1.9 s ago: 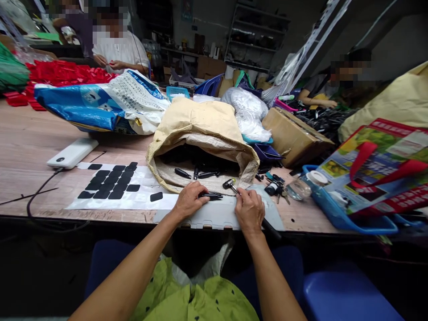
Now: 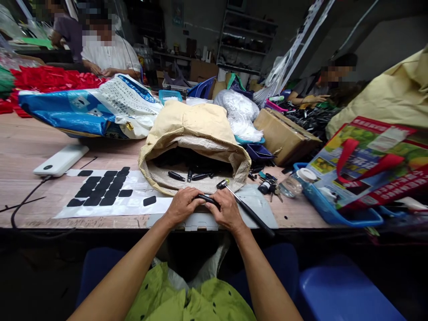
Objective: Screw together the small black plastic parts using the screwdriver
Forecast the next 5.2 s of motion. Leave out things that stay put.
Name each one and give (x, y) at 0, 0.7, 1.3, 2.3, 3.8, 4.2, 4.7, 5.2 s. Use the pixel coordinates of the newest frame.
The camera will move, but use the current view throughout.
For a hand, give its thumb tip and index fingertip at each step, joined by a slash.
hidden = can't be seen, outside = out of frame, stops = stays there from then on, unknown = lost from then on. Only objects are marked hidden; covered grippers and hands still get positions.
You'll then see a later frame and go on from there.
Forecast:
black plastic part: (176, 176) (176, 176) (176, 176) (176, 176) (176, 176) (177, 176) (204, 197) (203, 199)
left hand: (203, 199)/(204, 198) (204, 200)/(206, 197) (204, 200)/(204, 198) (206, 202)/(206, 198) (195, 261)/(195, 255) (174, 176)/(180, 174) (201, 201)/(204, 196) (201, 202)/(202, 198)
right hand: (206, 203)/(208, 201) (207, 202)/(207, 200) (206, 203)/(207, 201) (209, 200)/(210, 209) (228, 196)/(230, 187) (228, 195)/(230, 187) (228, 195)/(229, 187) (235, 196)/(234, 192)

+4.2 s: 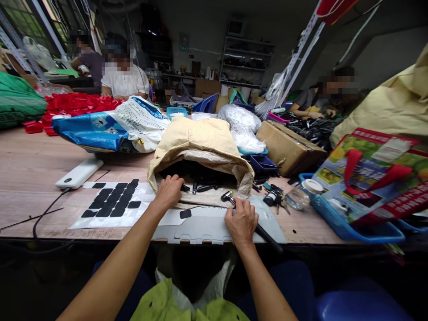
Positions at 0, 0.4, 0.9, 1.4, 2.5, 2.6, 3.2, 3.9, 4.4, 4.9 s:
small hammer with black handle: (251, 222) (252, 222) (253, 223) (233, 237) (252, 221) stops
black plastic part: (183, 187) (208, 209) (207, 210) (203, 209) (207, 206) (208, 207) (207, 208) (193, 267) hidden hidden
left hand: (179, 188)/(185, 186) (206, 213)/(208, 207) (206, 214)/(207, 210) (206, 213)/(205, 213) (204, 202)/(202, 211) (204, 202)/(201, 211) (203, 202)/(200, 212) (194, 268)/(196, 275) (222, 251)/(220, 257) (196, 187)/(194, 187)
right hand: (233, 207)/(234, 198) (232, 207)/(234, 198) (240, 208)/(238, 204) (220, 219)/(214, 208) (239, 206)/(236, 200) stops

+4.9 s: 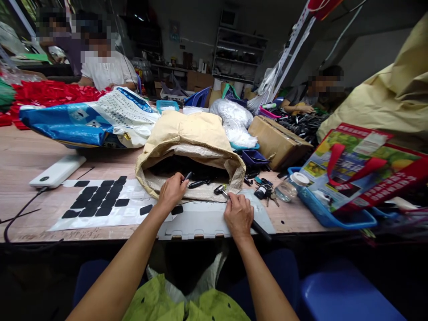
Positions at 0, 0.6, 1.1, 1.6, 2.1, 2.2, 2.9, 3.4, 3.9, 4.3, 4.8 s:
small hammer with black handle: (244, 214) (243, 214) (228, 227) (231, 230) (242, 214) (242, 214) (242, 213) (242, 213) (242, 214) (242, 213) (239, 218)
black plastic part: (186, 178) (197, 204) (196, 203) (196, 204) (197, 203) (196, 202) (197, 204) hidden hidden hidden hidden
black plastic part: (197, 185) (197, 185) (197, 185) (197, 185) (197, 185) (197, 185) (197, 185) (197, 185) (196, 185) (199, 198) (199, 202)
left hand: (188, 182)/(186, 182) (197, 206)/(197, 202) (197, 207)/(197, 203) (196, 207)/(197, 203) (196, 205)/(196, 204) (196, 203)/(196, 204) (195, 202)/(196, 209) unknown
right hand: (231, 201)/(229, 194) (230, 201)/(229, 193) (216, 210)/(209, 200) (220, 211)/(213, 201) (231, 200)/(226, 193) (230, 201)/(226, 193) (230, 201)/(227, 193) (230, 201)/(227, 193) (229, 200)/(227, 193) (229, 200)/(227, 194) (226, 201)/(222, 193)

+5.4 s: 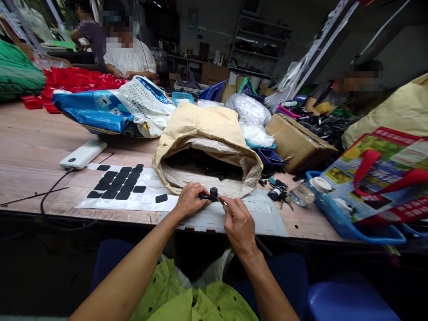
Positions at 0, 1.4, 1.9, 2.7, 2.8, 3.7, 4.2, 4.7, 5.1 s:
small hammer with black handle: (239, 225) (254, 211) (256, 210) (256, 211) (256, 211) (255, 211) (253, 216) (239, 221) (239, 223)
black plastic part: (209, 197) (210, 200) (214, 229) hidden hidden hidden hidden hidden hidden
left hand: (209, 201)/(207, 197) (208, 205)/(207, 199) (212, 233)/(211, 229) (224, 222)/(225, 220) (219, 187)/(218, 183) (209, 204)/(209, 196) (208, 201)/(208, 197) stops
right hand: (227, 206)/(220, 196) (242, 197)/(240, 190) (243, 197)/(240, 190) (243, 196)/(240, 190) (243, 197)/(240, 190) (242, 197)/(240, 190) (241, 195)/(236, 188) (226, 203)/(220, 194) (229, 204)/(222, 196)

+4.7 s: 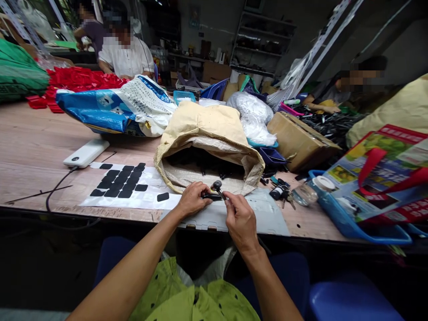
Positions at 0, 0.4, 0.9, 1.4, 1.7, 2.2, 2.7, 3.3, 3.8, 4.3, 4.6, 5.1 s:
small hammer with black handle: (241, 220) (241, 222) (257, 216) stops
black plastic part: (211, 196) (211, 197) (212, 196) (214, 197) (213, 198) (213, 196) (213, 199) (213, 198) (195, 267) hidden hidden hidden
left hand: (210, 199)/(209, 195) (207, 199)/(210, 196) (207, 198)/(209, 196) (212, 194)/(212, 195) (212, 193)/(209, 200) (213, 196)/(212, 197) (213, 199)/(212, 201) (214, 203)/(213, 197) (204, 193)/(208, 190) (207, 188)/(208, 186) (205, 168)/(202, 169) (208, 182)/(207, 181)
right hand: (228, 202)/(222, 193) (231, 203)/(224, 195) (247, 198)/(243, 191) (213, 199)/(214, 196) (213, 200)/(213, 198) (216, 200)/(216, 204) (213, 203)/(214, 204) (214, 202)/(214, 199) (199, 269)/(199, 266) (214, 229)/(207, 228) (245, 196)/(245, 193) (244, 198)/(245, 197)

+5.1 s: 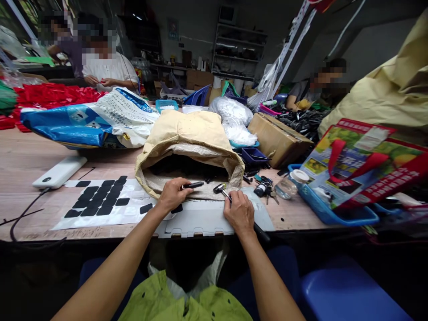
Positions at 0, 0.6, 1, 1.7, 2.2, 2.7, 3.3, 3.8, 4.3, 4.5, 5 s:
small hammer with black handle: (243, 214) (242, 214) (226, 222) (229, 224) (241, 216) stops
black plastic part: (193, 185) (197, 202) (196, 200) (196, 201) (198, 200) (200, 201) (198, 201) (196, 202) (198, 201) (202, 204) (200, 254)
left hand: (192, 188)/(191, 186) (198, 204)/(198, 200) (198, 204)/(197, 199) (196, 204)/(197, 200) (197, 202)/(197, 200) (196, 198)/(197, 200) (197, 204)/(198, 203) (198, 205)/(198, 202) (198, 205)/(199, 203) (201, 206)/(200, 204) (199, 255)/(196, 264)
right hand: (229, 199)/(229, 198) (230, 199)/(229, 197) (215, 204)/(210, 199) (218, 204)/(212, 196) (228, 200)/(225, 193) (205, 204)/(205, 195) (201, 204)/(203, 206) (201, 203)/(205, 211) (206, 199)/(205, 210) (213, 196)/(205, 206) (218, 193)/(208, 204)

